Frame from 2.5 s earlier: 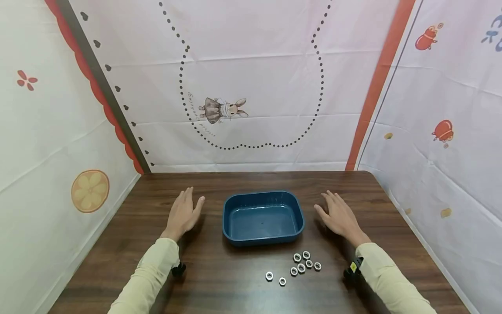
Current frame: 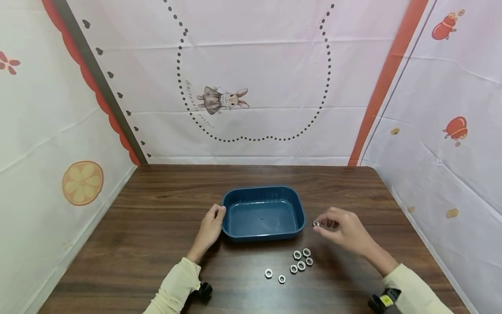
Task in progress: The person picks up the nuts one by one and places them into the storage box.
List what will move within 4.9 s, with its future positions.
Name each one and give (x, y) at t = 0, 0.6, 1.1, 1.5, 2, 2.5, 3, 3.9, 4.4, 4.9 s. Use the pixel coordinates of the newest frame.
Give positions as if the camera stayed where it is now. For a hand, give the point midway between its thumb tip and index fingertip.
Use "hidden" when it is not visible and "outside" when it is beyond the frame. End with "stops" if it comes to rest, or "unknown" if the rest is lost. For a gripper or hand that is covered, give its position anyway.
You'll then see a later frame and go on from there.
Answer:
small silver hex nut: (316, 224) (267, 197) (243, 199) (239, 204) stops
right hand: (313, 227) (263, 200) (238, 201) (234, 207) (234, 213) (236, 200) (272, 202) (305, 249) (306, 265) (307, 267)

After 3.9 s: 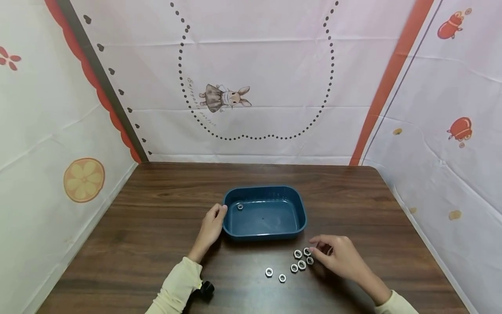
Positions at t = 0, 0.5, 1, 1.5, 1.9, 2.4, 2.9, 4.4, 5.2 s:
small silver hex nut: (310, 260) (310, 260) (311, 260) (311, 260) (311, 261) (313, 258) (313, 245) (293, 200) (272, 192)
right hand: (307, 248) (308, 264) (309, 267) (309, 267) (309, 267) (311, 262) (311, 250) (290, 202) (268, 195)

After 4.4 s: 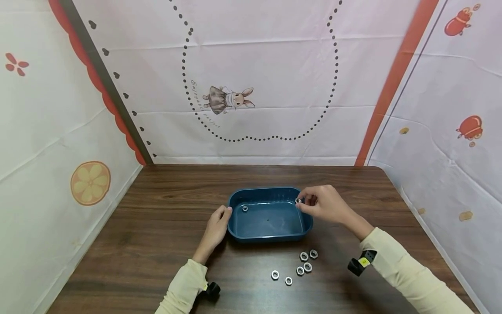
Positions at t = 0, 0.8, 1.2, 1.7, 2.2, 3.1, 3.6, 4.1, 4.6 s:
small silver hex nut: (298, 201) (276, 194) (267, 193) (258, 198) (254, 204) stops
right hand: (295, 204) (272, 196) (262, 195) (253, 199) (249, 206) (250, 212) (251, 208) (264, 197) (301, 215)

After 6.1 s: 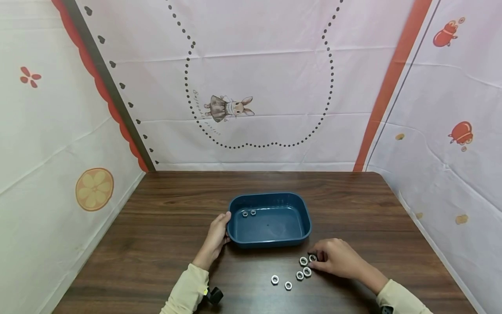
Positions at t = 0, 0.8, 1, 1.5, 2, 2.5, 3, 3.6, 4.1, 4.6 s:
large silver hex nut: (312, 258) (316, 258) (320, 255) (330, 242) (317, 218) (294, 201) (276, 202) (268, 204) (264, 210) (265, 213)
right hand: (306, 261) (314, 262) (318, 259) (327, 245) (314, 222) (291, 204) (273, 204) (263, 206) (260, 213) (261, 215)

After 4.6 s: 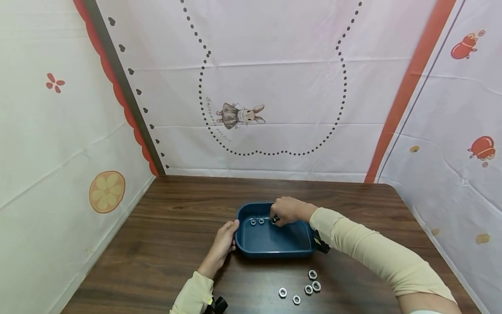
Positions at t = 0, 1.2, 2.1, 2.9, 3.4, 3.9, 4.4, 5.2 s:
large silver hex nut: (316, 286) (316, 286) (316, 286) (320, 283) (322, 282) (321, 272) (304, 227) (271, 209)
right hand: (270, 223) (307, 237) (313, 289) (316, 288) (318, 287) (317, 277) (299, 231) (266, 212)

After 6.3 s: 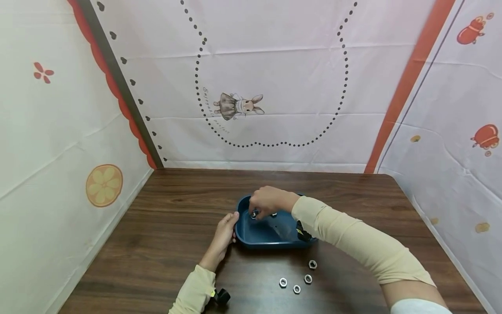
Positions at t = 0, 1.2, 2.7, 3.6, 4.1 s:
right hand: (249, 219) (271, 206) (313, 270) (318, 269) (317, 265)

